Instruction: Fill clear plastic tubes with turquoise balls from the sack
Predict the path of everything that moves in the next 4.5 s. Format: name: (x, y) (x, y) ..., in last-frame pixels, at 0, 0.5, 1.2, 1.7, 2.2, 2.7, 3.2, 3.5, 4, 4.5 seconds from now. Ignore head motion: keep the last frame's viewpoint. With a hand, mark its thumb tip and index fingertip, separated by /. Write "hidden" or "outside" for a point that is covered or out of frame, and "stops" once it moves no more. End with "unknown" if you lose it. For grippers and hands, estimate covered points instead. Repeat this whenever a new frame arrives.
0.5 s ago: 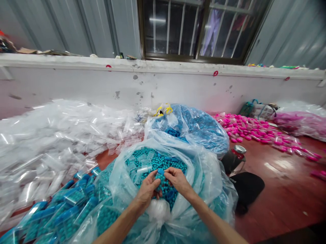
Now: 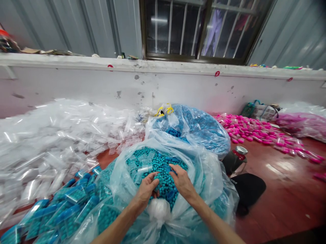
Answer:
clear plastic tube: (155, 185) (158, 185) (157, 186) (155, 185) (159, 187) (133, 177) hidden hidden hidden hidden
blue tube cap: (156, 177) (161, 176) (159, 177) (156, 176) (158, 177) (137, 171) hidden hidden hidden hidden
left hand: (161, 178)/(160, 173) (162, 180)/(162, 173) (162, 178)/(161, 172) (161, 179)/(158, 173) (163, 177)/(162, 173) (138, 174)/(139, 168) (139, 185)/(144, 181) (145, 183)/(151, 176) (150, 185)/(156, 178) (163, 171)/(161, 169)
right hand: (170, 172)/(167, 166) (168, 178)/(162, 175) (165, 179)/(161, 183) (165, 174)/(164, 164) (153, 194)/(157, 170) (157, 190)/(157, 169) (171, 182)/(167, 180) (166, 190)/(167, 188) (168, 187)/(168, 185) (166, 181)/(162, 173)

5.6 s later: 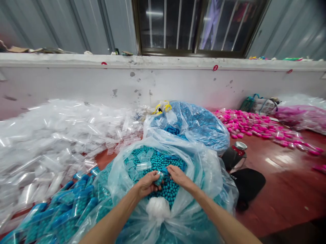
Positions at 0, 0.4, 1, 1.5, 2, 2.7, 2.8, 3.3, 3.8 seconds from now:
clear plastic tube: (158, 180) (159, 181) (159, 182) (156, 184) (157, 181) (155, 184) (155, 184) (156, 186) (156, 189)
blue tube cap: hidden (162, 173) (160, 174) (158, 176) (158, 173) (156, 175) (156, 176) (157, 176) (154, 178)
left hand: (163, 174)/(160, 176) (163, 177)/(162, 173) (162, 177)/(159, 168) (160, 177)/(158, 172) (159, 176)/(157, 167) (157, 177)/(157, 172) (158, 178)/(158, 173) (161, 177)/(161, 169) (162, 176)/(158, 177)
right hand: (169, 167)/(165, 172) (165, 173)/(161, 176) (165, 176)/(164, 183) (164, 180)/(160, 181) (156, 189)/(156, 168) (164, 172)/(163, 168) (163, 173)/(160, 168) (152, 200)/(155, 171) (153, 199)/(151, 177)

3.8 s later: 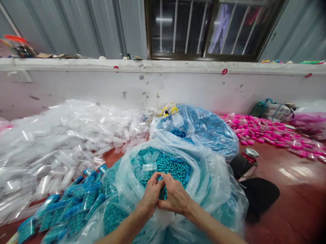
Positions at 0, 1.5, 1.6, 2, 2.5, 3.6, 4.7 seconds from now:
clear plastic tube: (149, 167) (152, 175) (153, 176) (157, 183) hidden hidden hidden
clear plastic tube: hidden hidden hidden (145, 168) (161, 183) (163, 185) (162, 188)
right hand: (159, 200)/(157, 178) (157, 178)/(153, 178) (157, 180)/(155, 182) (164, 184)/(163, 190) (170, 181)/(172, 188) (174, 173)/(172, 169) (170, 180)/(165, 182)

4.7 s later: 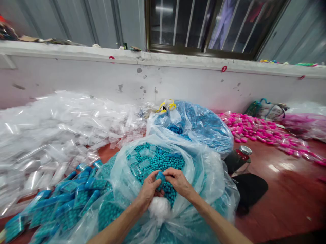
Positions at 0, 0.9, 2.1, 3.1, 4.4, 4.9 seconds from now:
blue tube cap: hidden hidden hidden hidden (170, 164) (165, 171)
left hand: (165, 179)/(161, 172) (163, 175)/(163, 168) (154, 181)/(155, 174) (149, 172)/(149, 164) (166, 176)/(165, 175) (164, 174)/(161, 175)
right hand: (166, 177)/(162, 178) (155, 193)/(158, 167) (173, 164)/(168, 162) (169, 157)/(167, 157) (174, 167)/(170, 165) (167, 171)/(165, 173)

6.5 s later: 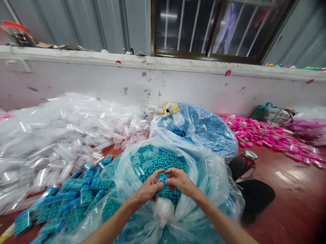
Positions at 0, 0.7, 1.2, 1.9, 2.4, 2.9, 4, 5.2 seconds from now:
clear plastic tube: (160, 184) (161, 187) (105, 173) hidden hidden hidden hidden hidden
blue tube cap: (162, 177) (160, 179) (109, 169) hidden hidden hidden hidden hidden
clear plastic tube: hidden hidden hidden hidden hidden (156, 170) (163, 177) (161, 180)
left hand: (166, 184)/(166, 173) (165, 179)/(163, 178) (111, 171)/(109, 165) (148, 164)/(150, 161) (149, 167)/(150, 163) (155, 172)/(156, 169) (166, 179)/(165, 177) (165, 173)/(162, 174)
right hand: (166, 182)/(163, 177) (155, 197)/(157, 176) (170, 169)/(167, 163) (178, 160)/(178, 157) (160, 149)/(164, 144) (166, 157)/(164, 156) (173, 163)/(170, 163) (172, 173)/(167, 171)

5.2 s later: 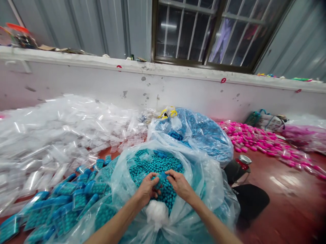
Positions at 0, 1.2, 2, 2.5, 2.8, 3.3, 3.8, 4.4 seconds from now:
clear plastic tube: (157, 184) (156, 190) (158, 190) (96, 176) hidden hidden hidden hidden
blue tube cap: (164, 176) (158, 183) (156, 180) (100, 171) hidden hidden hidden hidden
left hand: (162, 177)/(159, 178) (161, 184)/(159, 178) (161, 181)/(160, 177) (103, 174)/(102, 166) (108, 174)/(107, 165) (154, 177)/(153, 179) (154, 182)/(154, 183) (158, 175)/(158, 177)
right hand: (168, 176)/(163, 175) (166, 182)/(163, 173) (151, 200)/(154, 177) (156, 184)/(153, 178) (146, 178)/(141, 176) (170, 172)/(167, 173) (170, 177)/(165, 176) (163, 173)/(160, 173)

